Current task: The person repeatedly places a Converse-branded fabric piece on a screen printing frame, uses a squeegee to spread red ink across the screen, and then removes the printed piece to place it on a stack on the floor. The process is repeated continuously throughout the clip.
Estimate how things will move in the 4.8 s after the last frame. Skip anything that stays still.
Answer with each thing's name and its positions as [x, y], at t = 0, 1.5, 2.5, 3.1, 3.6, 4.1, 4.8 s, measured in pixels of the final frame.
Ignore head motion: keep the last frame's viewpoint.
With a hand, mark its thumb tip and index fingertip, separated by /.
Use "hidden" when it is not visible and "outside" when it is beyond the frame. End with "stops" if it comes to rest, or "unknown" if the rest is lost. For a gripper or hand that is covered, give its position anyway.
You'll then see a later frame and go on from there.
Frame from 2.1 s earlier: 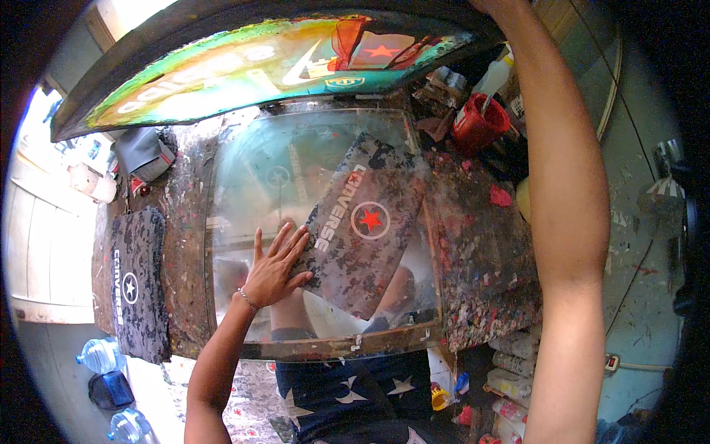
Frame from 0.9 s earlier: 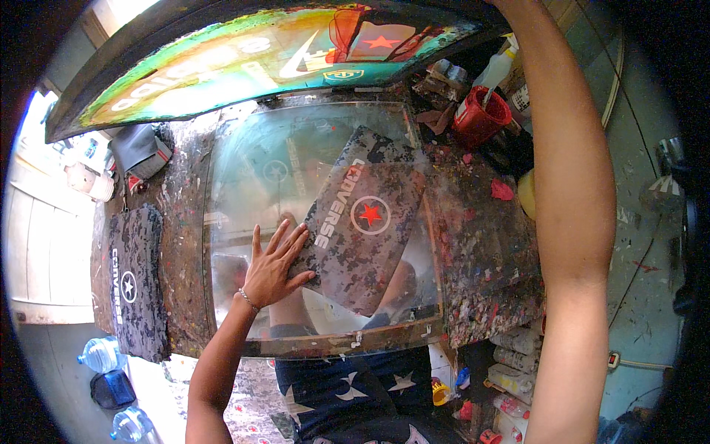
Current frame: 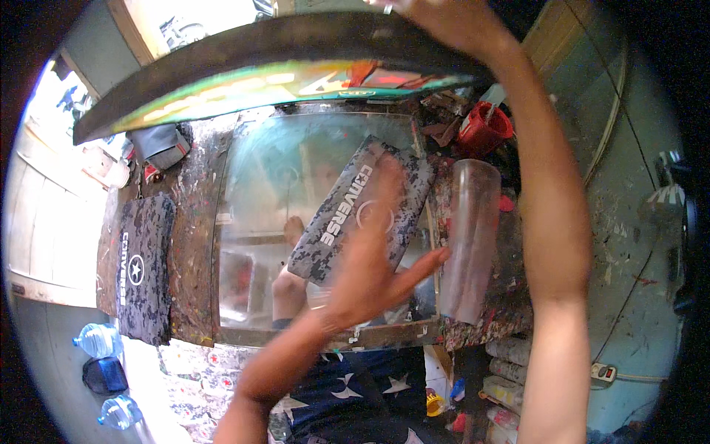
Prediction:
wooden screen printing frame: [283, 75] [305, 193] [306, 195] [304, 195] [301, 191] [300, 191] [268, 134]
small squeegee: hidden [384, 270] [384, 270] [380, 263] [378, 255] [371, 190] [401, 84]
clear plastic sheet with red star: [470, 239] [442, 219] stops
left hand: [435, 257]/[393, 176] [310, 297]/[297, 276] [308, 297]/[297, 277] [312, 297]/[299, 275] [317, 293]/[300, 274] [314, 294]/[299, 275] [281, 230]/[260, 202]
right hand: outside/[400, 6] [342, 338]/[349, 306] [341, 337]/[350, 305] [378, 301]/[380, 272] [396, 254]/[385, 244] [380, 190]/[376, 181] [358, 91]/[410, 81]

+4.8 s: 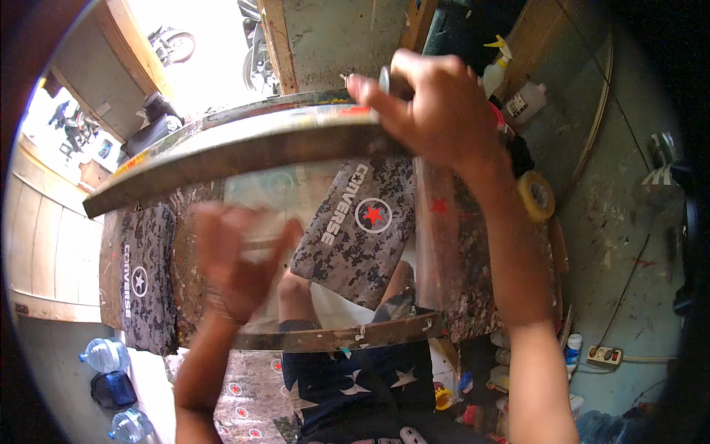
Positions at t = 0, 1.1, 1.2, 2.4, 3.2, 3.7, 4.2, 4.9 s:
wooden screen printing frame: [266, 139] [311, 67] [312, 65] [344, 44] [254, 90] [239, 84] [242, 80] [229, 81]
camouflage Converse fabric piece: [361, 225] [245, 428] [243, 426] [158, 320] hidden hidden hidden hidden
camouflage Converse fabric piece: [146, 277] [146, 277] [146, 277] [146, 277] [146, 277] [154, 283] [227, 276] [247, 263]
left hand: [283, 232]/[262, 206] outside outside [278, 351]/[282, 354] [174, 287]/[167, 285] [184, 291]/[183, 293] [272, 280]/[260, 270] [306, 251]/[285, 220]

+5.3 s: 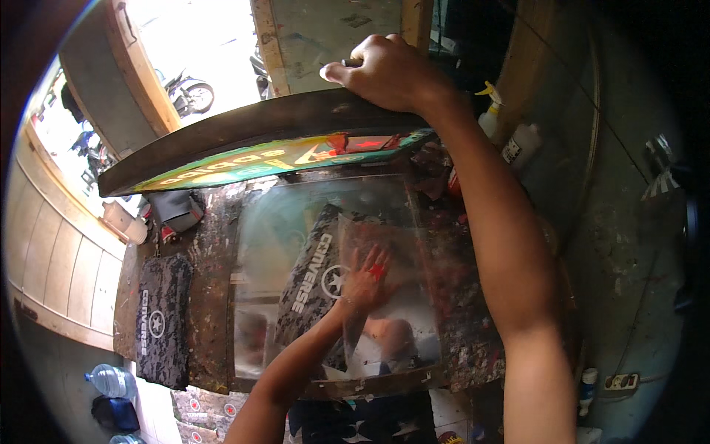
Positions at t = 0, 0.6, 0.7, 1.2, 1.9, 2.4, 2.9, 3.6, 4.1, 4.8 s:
wooden screen printing frame: [277, 144] [283, 140] [281, 140] [282, 141] [280, 144] [278, 145] [280, 146] [282, 149] [281, 150] [280, 201]
small squeegee: [353, 62] [348, 56] [348, 55] [349, 54] hidden hidden hidden hidden hidden [368, 137]
camouflage Converse fabric piece: [327, 283] [374, 269] [374, 268] [371, 278] [369, 279] [366, 280] [366, 280] [367, 279] [365, 281] [359, 285]
left hand: [397, 285]/[389, 251] [438, 300]/[445, 277] [438, 302]/[443, 278] [428, 278]/[428, 247] [328, 338]/[319, 291] [326, 340]/[314, 296] stops
right hand: [324, 70]/[361, 72] [328, 59]/[362, 60] [330, 60]/[363, 63] [333, 59]/[365, 65] [329, 62]/[360, 64] [336, 59]/[364, 70] [332, 62]/[363, 69] [326, 57]/[359, 60] [332, 63]/[360, 70] [339, 148]/[375, 135]

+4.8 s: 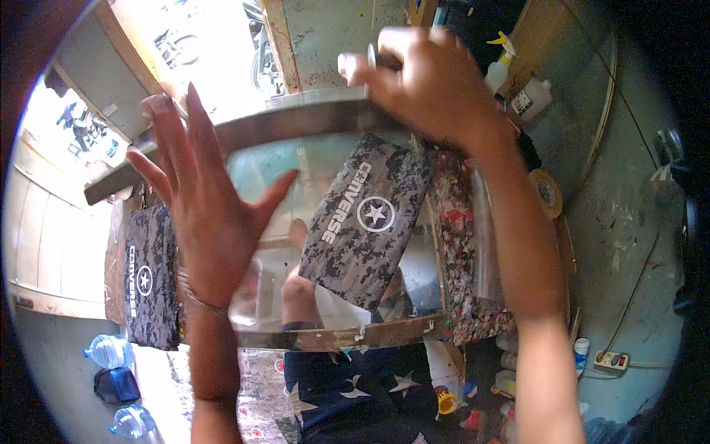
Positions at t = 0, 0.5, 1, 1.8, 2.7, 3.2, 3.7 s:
wooden screen printing frame: [277, 124] [303, 196] [300, 194] [299, 195] [265, 101] [284, 80] [322, 57]
small squeegee: [382, 58] [380, 258] [373, 245] [369, 182] [391, 38] hidden hidden
camouflage Converse fabric piece: [366, 220] hidden hidden hidden [362, 220] [303, 305] [270, 403]
left hand: [290, 187]/[233, 122] [321, 294]/[304, 275] [324, 295]/[305, 276] [325, 295]/[305, 277] [356, 283]/[352, 252] [271, 363]/[273, 363] outside/[258, 438]
right hand: [350, 65]/[388, 58] [391, 275]/[383, 253] [384, 247]/[383, 240] [385, 184]/[376, 169] [345, 40]/[402, 47] outside outside

